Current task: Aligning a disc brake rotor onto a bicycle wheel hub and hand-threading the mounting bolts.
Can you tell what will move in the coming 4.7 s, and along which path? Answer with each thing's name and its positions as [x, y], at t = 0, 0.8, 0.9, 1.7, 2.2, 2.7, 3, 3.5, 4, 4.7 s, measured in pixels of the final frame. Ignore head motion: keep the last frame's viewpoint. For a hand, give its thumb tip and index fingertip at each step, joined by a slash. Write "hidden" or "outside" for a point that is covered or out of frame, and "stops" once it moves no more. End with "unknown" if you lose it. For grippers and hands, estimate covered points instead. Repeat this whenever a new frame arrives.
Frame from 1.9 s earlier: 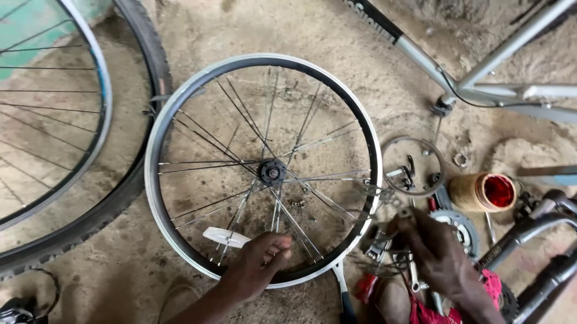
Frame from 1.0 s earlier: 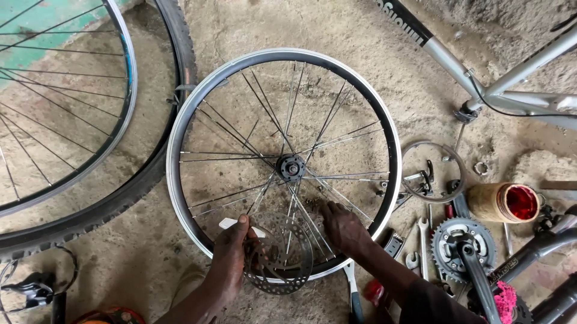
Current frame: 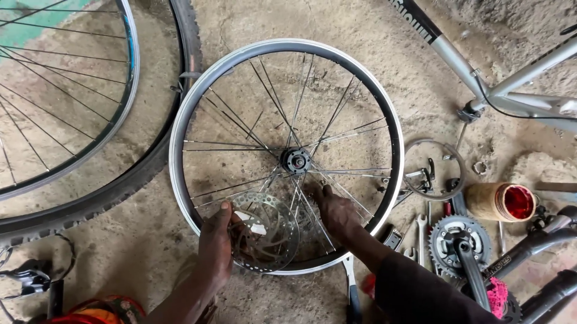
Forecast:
perforated silver disc brake rotor: [261, 231] [261, 229] [259, 227] [298, 172] [299, 162] [296, 161] [298, 160] [300, 155] [299, 157] [303, 174]
left hand: [224, 206]/[237, 224] [222, 206]/[236, 222] [220, 204]/[234, 220] [268, 160]/[280, 158] [269, 151]/[272, 141] [260, 163]/[259, 151] [263, 169]/[263, 163] [251, 162]/[257, 162] [247, 158]/[256, 159] [255, 159]/[259, 156]
right hand: [328, 203]/[306, 189] [330, 215]/[330, 210] [334, 211]/[335, 208] [335, 167]/[334, 178] [333, 159]/[333, 169] [331, 160]/[329, 170] [333, 159]/[331, 168] [344, 153]/[338, 163] [346, 152]/[338, 165] [349, 155]/[341, 157]

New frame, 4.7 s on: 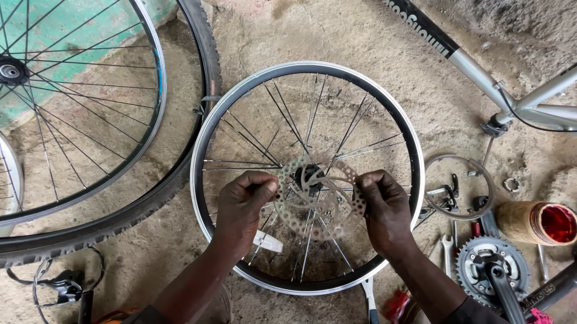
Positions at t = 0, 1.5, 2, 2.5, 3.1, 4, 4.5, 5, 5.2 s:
perforated silver disc brake rotor: [318, 198] [311, 194] [315, 179] stops
small steel rotor bolt: hidden hidden hidden hidden hidden [351, 189] [342, 182] [330, 174] [324, 170]
left hand: [272, 183]/[275, 180] [276, 186]/[277, 179] [284, 180]/[284, 182] [282, 180]/[282, 190] [281, 183]/[279, 196] [282, 185]/[283, 197] stops
right hand: [365, 179]/[357, 181] [357, 184]/[335, 192] [348, 189]/[346, 196] [346, 188]/[343, 197] [345, 183]/[342, 190] [367, 196]/[366, 186] [349, 179]/[344, 179] [336, 180]/[331, 173] [330, 179]/[327, 173]

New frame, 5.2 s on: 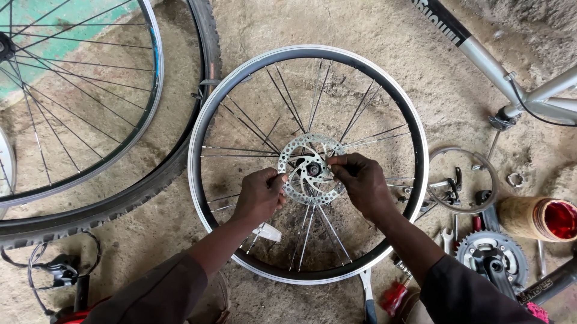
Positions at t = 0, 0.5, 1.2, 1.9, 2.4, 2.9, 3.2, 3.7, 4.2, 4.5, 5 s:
small steel rotor bolt: [326, 161] [320, 157] [316, 158] stops
right hand: [333, 171]/[329, 164] [323, 163]/[324, 160] [318, 163]/[319, 160] [317, 163]/[318, 161] [320, 161]/[322, 157] [318, 160]/[318, 157] [321, 161]/[320, 158] [319, 162]/[319, 158] stops

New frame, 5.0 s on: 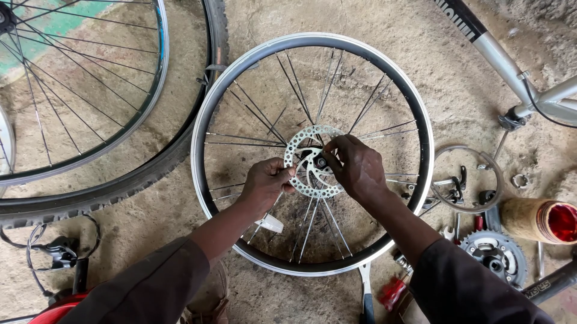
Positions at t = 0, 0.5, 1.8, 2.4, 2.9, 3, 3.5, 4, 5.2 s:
right hand: [323, 156]/[326, 152] [320, 156]/[324, 153] [325, 158]/[325, 151] [327, 157]/[329, 152] [359, 169]/[355, 162] [354, 169]/[349, 166] [333, 180]/[335, 173] [321, 177]/[321, 173] [340, 173]/[341, 169]

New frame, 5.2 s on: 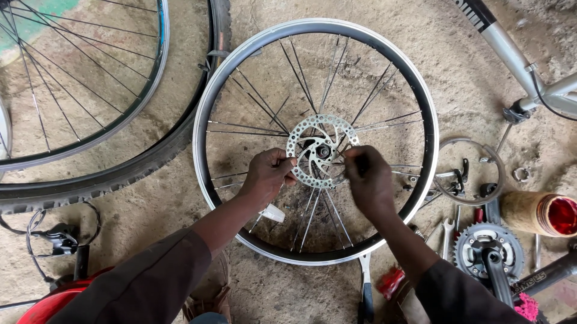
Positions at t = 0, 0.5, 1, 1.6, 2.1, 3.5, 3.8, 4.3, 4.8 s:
small steel rotor bolt: hidden [341, 178] [328, 160] [322, 163] [323, 185] hidden [301, 217] [318, 224] [330, 233]
left hand: [292, 160]/[293, 162] [288, 160]/[291, 165] [292, 161]/[293, 165] [291, 161]/[293, 165] [321, 188]/[322, 178] [282, 214]/[284, 207] [293, 225]/[294, 220] [308, 236]/[312, 232] [320, 240]/[323, 239]
right hand: [345, 163]/[346, 158] [345, 179]/[343, 177] [335, 170]/[330, 161] [325, 168]/[326, 164] [327, 185]/[323, 186] [297, 228]/[300, 216] [311, 224]/[311, 223] [327, 232]/[330, 230] [334, 240]/[340, 241]

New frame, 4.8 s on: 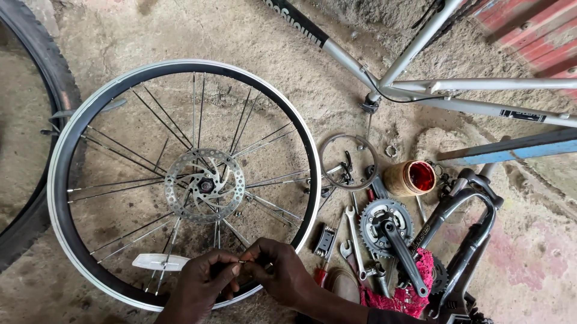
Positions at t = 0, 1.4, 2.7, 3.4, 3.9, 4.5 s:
small steel rotor bolt: [241, 262] [364, 206] hidden hidden hidden [386, 180]
left hand: [237, 272]/[240, 269] [272, 274]/[273, 275] [345, 228]/[344, 229] [348, 239]/[343, 242] [348, 238]/[346, 240] [225, 270]/[226, 267]
right hand: [240, 270]/[248, 268] [367, 214]/[370, 212] [418, 201]/[442, 192] [418, 207]/[428, 177] [427, 205]/[431, 174] [382, 199]/[388, 183]

